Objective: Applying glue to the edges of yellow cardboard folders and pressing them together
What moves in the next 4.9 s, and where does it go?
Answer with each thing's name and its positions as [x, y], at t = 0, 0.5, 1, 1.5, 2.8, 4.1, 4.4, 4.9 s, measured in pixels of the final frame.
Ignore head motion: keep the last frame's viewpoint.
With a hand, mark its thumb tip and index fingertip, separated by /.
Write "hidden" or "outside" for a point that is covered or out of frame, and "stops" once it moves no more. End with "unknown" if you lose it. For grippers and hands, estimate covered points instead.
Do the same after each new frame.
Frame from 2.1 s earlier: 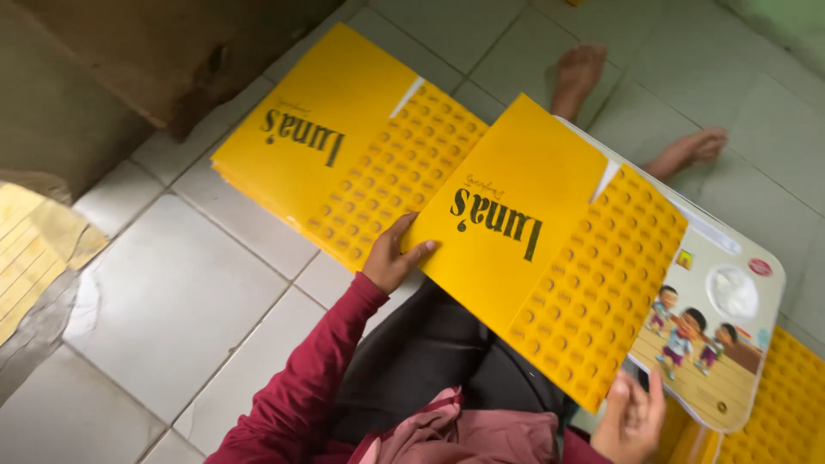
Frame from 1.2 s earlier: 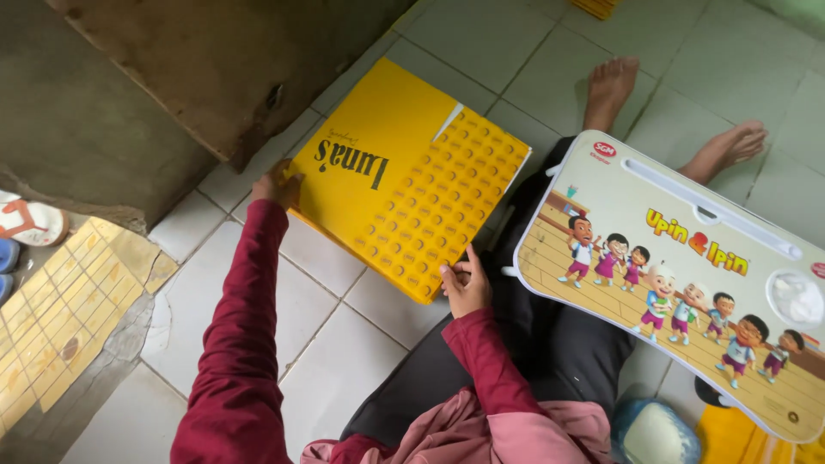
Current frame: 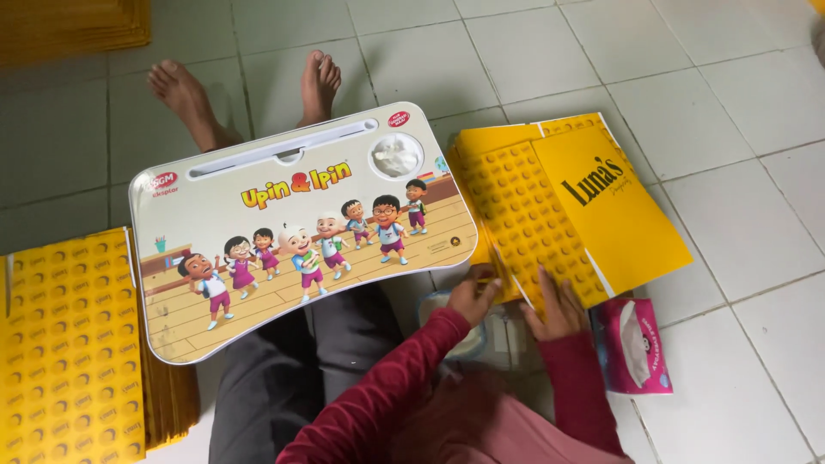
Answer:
yellow Luna's cardboard folder: [570, 213] [642, 329] [492, 191] [316, 235] [275, 227] stops
left hand: [501, 280]/[492, 267] [522, 270]/[531, 270] [365, 336]/[366, 295] [308, 347]/[334, 336] [271, 323]/[278, 305] [271, 319]/[273, 301] [269, 315]/[277, 299] [270, 315]/[279, 299]
right hand: [523, 303]/[541, 269] [750, 451]/[730, 410] [589, 268]/[607, 227] [336, 362]/[325, 319] [520, 342]/[521, 336] [469, 308]/[470, 307] stops

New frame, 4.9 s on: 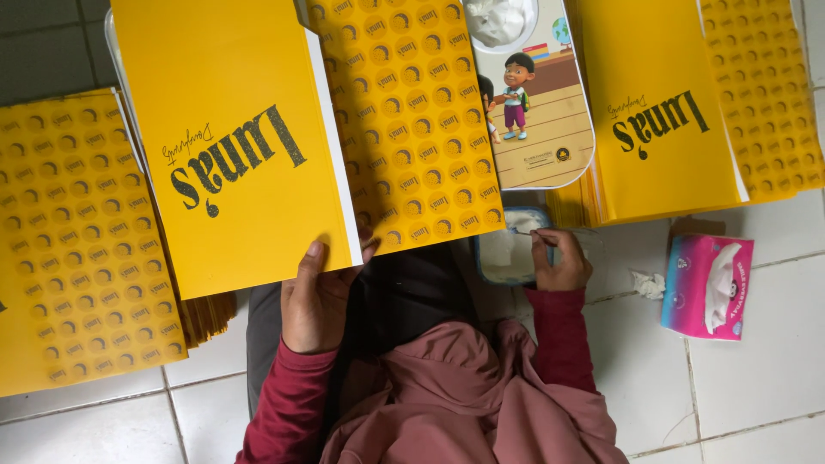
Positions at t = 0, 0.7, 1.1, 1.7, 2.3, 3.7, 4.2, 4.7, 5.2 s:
yellow Luna's cardboard folder: [317, 122] [318, 121] [315, 107] [303, 110] [300, 113] [295, 121] [285, 118] stops
thin glue applicator stick: [531, 233] [555, 237] [532, 259] [384, 268] [373, 256] [371, 277] [356, 211] [357, 201] [358, 221]
left hand: [317, 242]/[327, 220] [328, 246]/[331, 223] [350, 259]/[349, 233] [343, 260]/[357, 237] [343, 262]/[355, 239] [341, 263]/[354, 238] [336, 257]/[347, 242] stops
right hand: [538, 236]/[537, 234] [576, 239]/[583, 237] [572, 262]/[579, 254] [404, 279]/[407, 279] [392, 264]/[390, 264] [391, 285]/[384, 289] [379, 213]/[364, 224] [385, 200]/[364, 207] [385, 223]/[363, 234]

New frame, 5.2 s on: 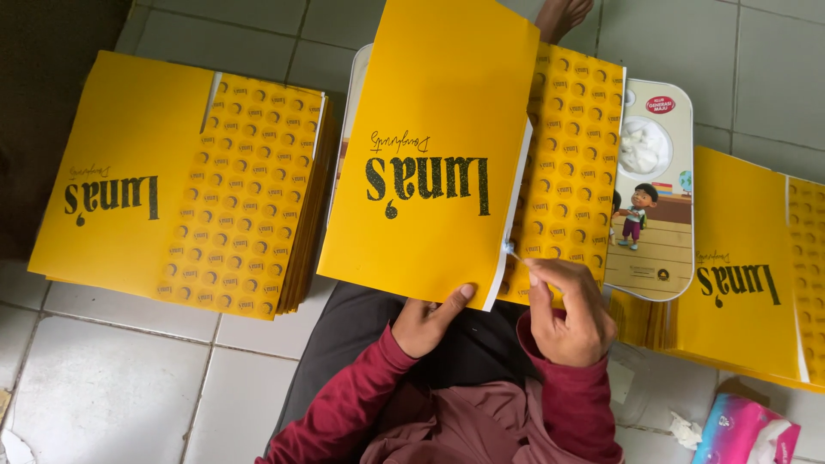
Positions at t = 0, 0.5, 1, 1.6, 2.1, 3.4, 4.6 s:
yellow Luna's cardboard folder: [482, 165] [490, 163] [491, 168] [491, 167] [487, 166] [526, 143] [532, 141]
thin glue applicator stick: [523, 260] [624, 347] [576, 330] [597, 331] [631, 354] [578, 197] [585, 187]
left hand: [472, 281]/[480, 274] [455, 265]/[457, 247] [451, 257]/[458, 244] [452, 253]/[459, 250] [454, 262]/[454, 247] [477, 290]/[483, 274] [473, 294]/[483, 277]
right hand: [542, 270]/[529, 271] [641, 354]/[642, 355] [583, 336]/[580, 330] [610, 337]/[615, 336] [653, 362]/[659, 360] [595, 208]/[602, 205] [604, 183]/[608, 186]

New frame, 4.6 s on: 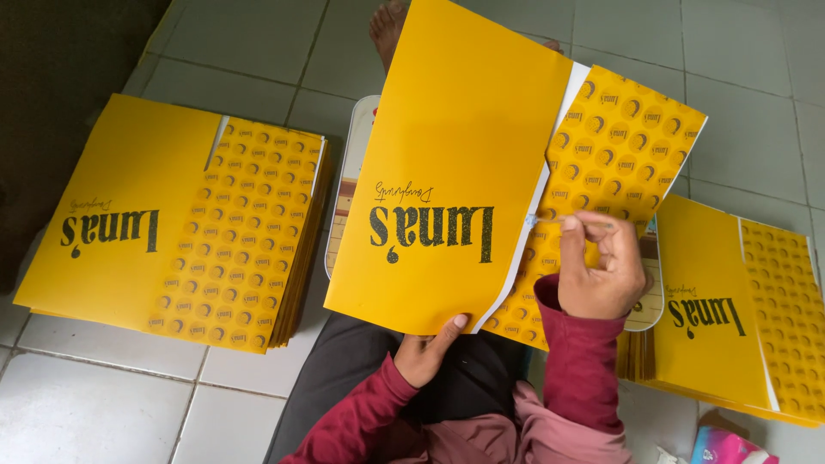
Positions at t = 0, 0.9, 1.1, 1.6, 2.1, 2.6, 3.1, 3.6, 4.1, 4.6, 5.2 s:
thin glue applicator stick: [559, 220] [583, 175] [579, 178] [582, 173] [575, 184] [573, 193] [549, 239] [534, 275] [524, 300] [512, 315] [497, 331]
right hand: [575, 217]/[579, 219] [602, 171]/[604, 174] [598, 174]/[599, 176] [602, 168]/[604, 170] [599, 176]/[601, 178] [594, 188]/[596, 188] [568, 236]/[569, 235] [551, 272]/[553, 274] [538, 296]/[543, 299] [522, 313]/[528, 315] [507, 328]/[508, 329]

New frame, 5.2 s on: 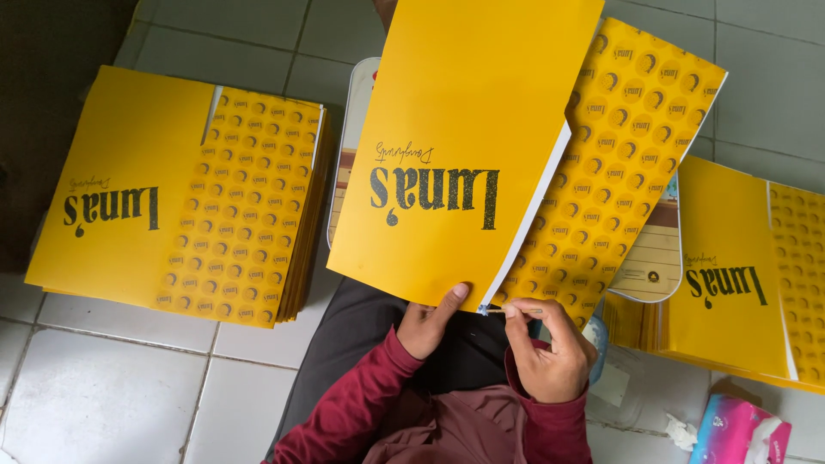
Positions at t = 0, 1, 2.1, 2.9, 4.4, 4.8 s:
yellow Luna's cardboard folder: [522, 144] [500, 176] [502, 176] [501, 173] [495, 175] [494, 178]
thin glue applicator stick: [503, 309] [658, 356] [612, 340] [616, 344] [629, 353] [546, 340]
left hand: [462, 288]/[472, 272] [457, 294]/[467, 268] [453, 280]/[454, 252] [457, 275]/[459, 256] [457, 280]/[454, 267] [465, 281]/[460, 280]
right hand: [514, 307]/[515, 307] [686, 364]/[692, 369] [620, 336]/[625, 338] [630, 345]/[635, 347] [657, 362]/[662, 364] [571, 358]/[580, 359]

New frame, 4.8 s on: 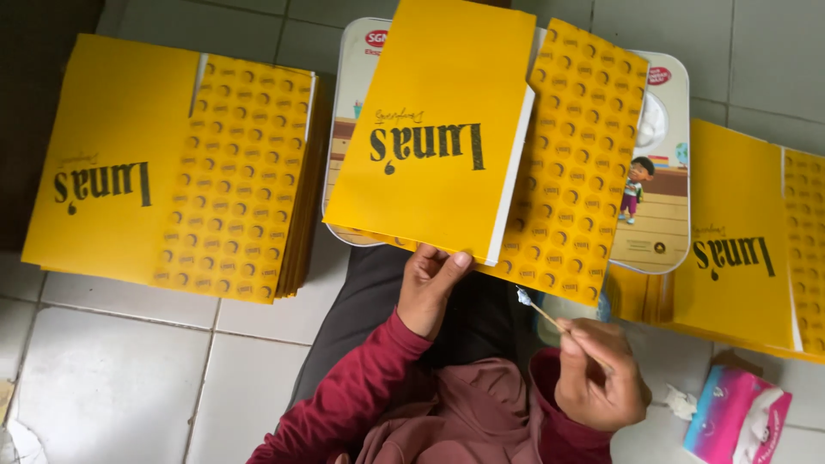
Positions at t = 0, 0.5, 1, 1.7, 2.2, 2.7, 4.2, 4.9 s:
yellow Luna's cardboard folder: [494, 150] [483, 155] [481, 155] [481, 154] [481, 154] [484, 154] [503, 143] [473, 138]
thin glue applicator stick: [545, 316] [500, 289] [500, 288] [504, 287] [505, 289] [502, 295] hidden hidden
left hand: [464, 257]/[458, 256] [468, 258]/[456, 262] [468, 258]/[455, 263] [469, 260]/[438, 273] [470, 259]/[450, 266] [470, 259]/[453, 265] [453, 258]/[450, 226] [448, 255]/[425, 277]
right hand: [570, 333]/[580, 334] [510, 303]/[516, 308] [510, 300]/[517, 307] [519, 298]/[525, 302] [518, 295]/[525, 299] [519, 298]/[522, 300] [571, 339]/[574, 327] [558, 284]/[549, 276]

